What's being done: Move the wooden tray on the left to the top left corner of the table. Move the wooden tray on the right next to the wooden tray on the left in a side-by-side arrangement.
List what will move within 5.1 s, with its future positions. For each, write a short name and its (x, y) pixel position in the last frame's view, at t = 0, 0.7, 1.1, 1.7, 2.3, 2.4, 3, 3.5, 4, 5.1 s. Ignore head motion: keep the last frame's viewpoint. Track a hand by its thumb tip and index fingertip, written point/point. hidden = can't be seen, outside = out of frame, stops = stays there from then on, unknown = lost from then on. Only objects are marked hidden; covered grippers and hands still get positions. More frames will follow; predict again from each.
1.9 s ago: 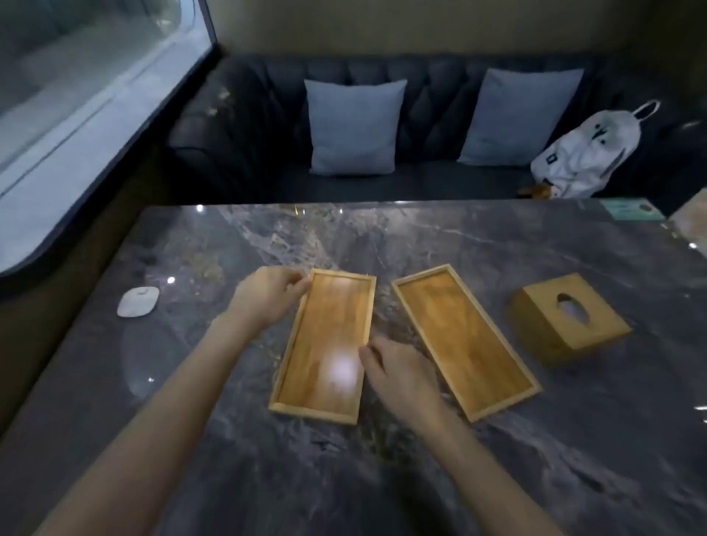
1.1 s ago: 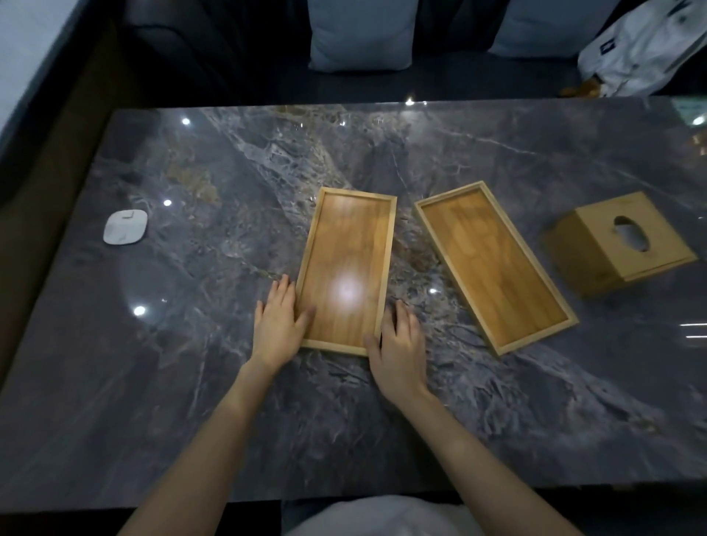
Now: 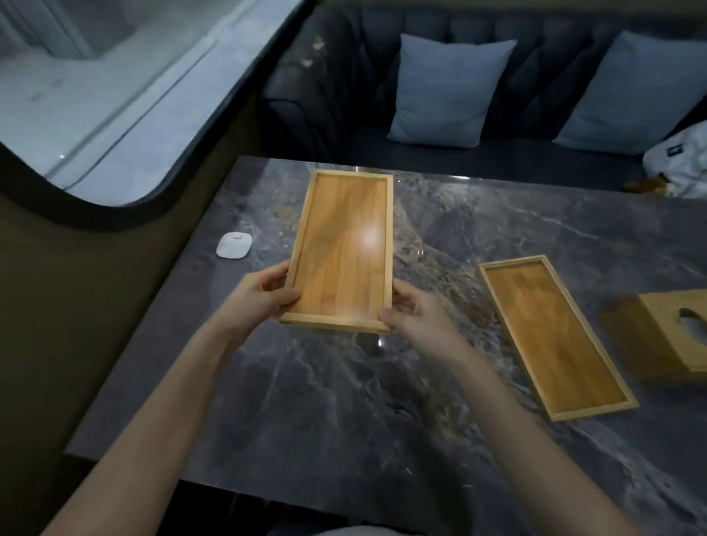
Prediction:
rectangular wooden tray: (342, 246) (204, 266) (196, 277) stops
rectangular wooden tray: (553, 334) (553, 334) (553, 334) (553, 334) (553, 334) (553, 334) (553, 334) (553, 334) (553, 334) (520, 335)
left hand: (301, 291)/(303, 257) (164, 299)/(169, 276) (157, 310)/(161, 290) (155, 313)/(153, 293) (160, 325)/(148, 298) (158, 324)/(148, 298) (159, 327)/(149, 299) (192, 290)/(196, 296) (388, 297)/(381, 304) (550, 395)/(511, 346)
right hand: (377, 311)/(372, 279) (229, 315)/(235, 293) (219, 323)/(218, 302) (209, 328)/(205, 318) (210, 333)/(213, 324) (208, 334)/(211, 324) (213, 329)/(214, 323) (240, 311)/(247, 326) (440, 299)/(442, 314) (622, 394)/(612, 371)

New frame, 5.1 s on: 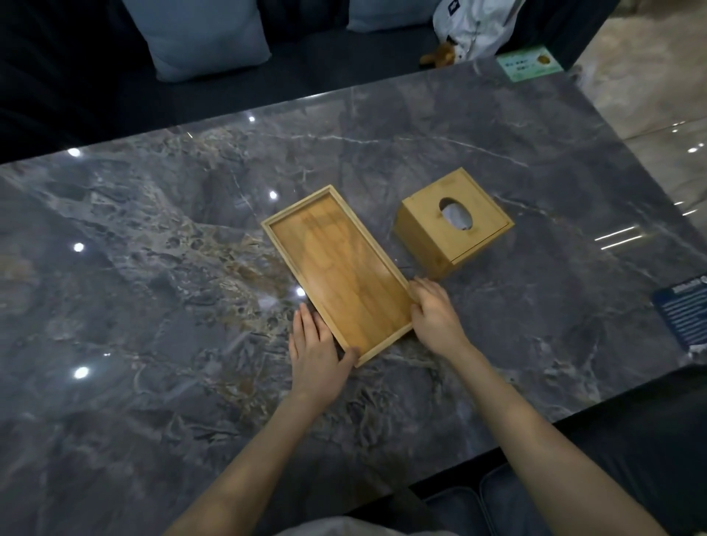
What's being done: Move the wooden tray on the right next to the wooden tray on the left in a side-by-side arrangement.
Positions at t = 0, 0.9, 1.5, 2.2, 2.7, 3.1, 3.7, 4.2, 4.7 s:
rectangular wooden tray: (341, 274) (189, 271) outside outside outside outside outside outside outside
left hand: (356, 339)/(313, 304) (209, 348)/(206, 303) outside outside outside outside outside outside outside
right hand: (416, 304)/(410, 283) (291, 288)/(262, 263) (77, 366)/(52, 332) (45, 419)/(19, 393) (62, 422)/(55, 392) (52, 432)/(51, 401) (50, 441)/(57, 405) (47, 442)/(54, 405) (35, 448)/(48, 407)

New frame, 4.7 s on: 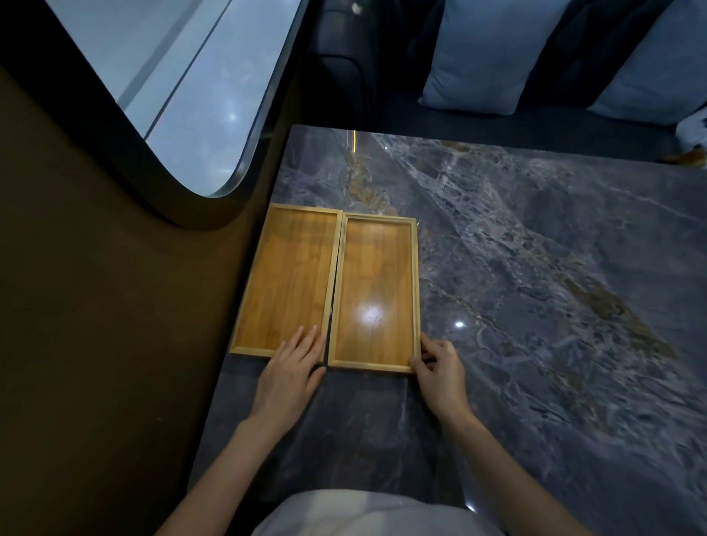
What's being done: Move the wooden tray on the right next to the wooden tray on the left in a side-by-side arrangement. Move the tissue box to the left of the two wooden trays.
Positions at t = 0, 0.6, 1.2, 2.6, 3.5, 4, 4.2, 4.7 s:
rectangular wooden tray: (376, 291) (375, 289) (376, 288) (353, 322) stops
wooden tissue box: outside outside outside outside outside outside outside (683, 236)
left hand: (319, 379)/(319, 341) (319, 380)/(325, 347) (319, 376)/(327, 344) (619, 291)/(588, 285) outside outside outside outside/(688, 209)
right hand: (413, 354)/(420, 327) (411, 353)/(415, 327) (413, 351)/(419, 327) outside/(700, 323) outside outside outside outside

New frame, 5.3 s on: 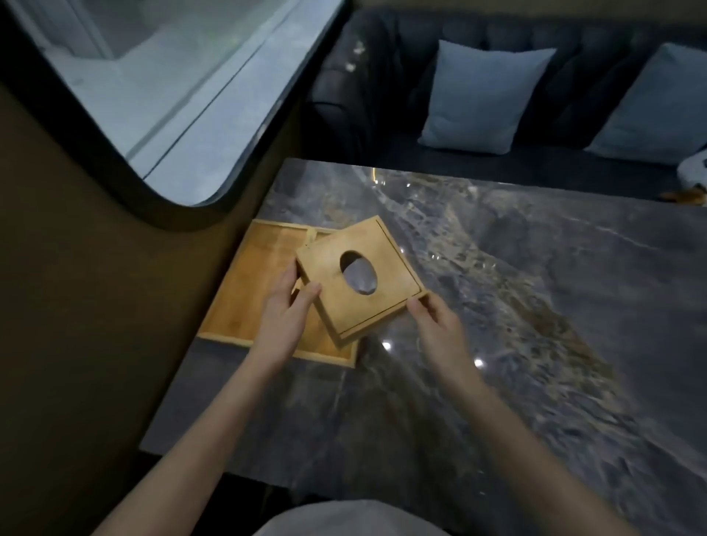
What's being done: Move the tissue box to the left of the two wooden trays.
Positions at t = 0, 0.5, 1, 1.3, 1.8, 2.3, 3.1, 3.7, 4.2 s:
wooden tissue box: (358, 279) (208, 357) (187, 387) (184, 397) (185, 397) (187, 397) (173, 400) (170, 385) (168, 376)
left hand: (321, 276)/(312, 248) (174, 353)/(163, 328) (161, 383)/(154, 362) (155, 396)/(148, 377) (154, 398)/(160, 382) (124, 451)/(163, 447) (101, 445)/(132, 434) (123, 420)/(131, 406) (126, 411)/(134, 391)
right hand: (409, 293)/(398, 284) (262, 370)/(255, 358) (235, 402)/(232, 390) (230, 411)/(226, 401) (229, 407)/(235, 392) (207, 309)/(198, 324) (209, 357)/(207, 353) (217, 355)/(221, 344) (214, 346)/(215, 339)

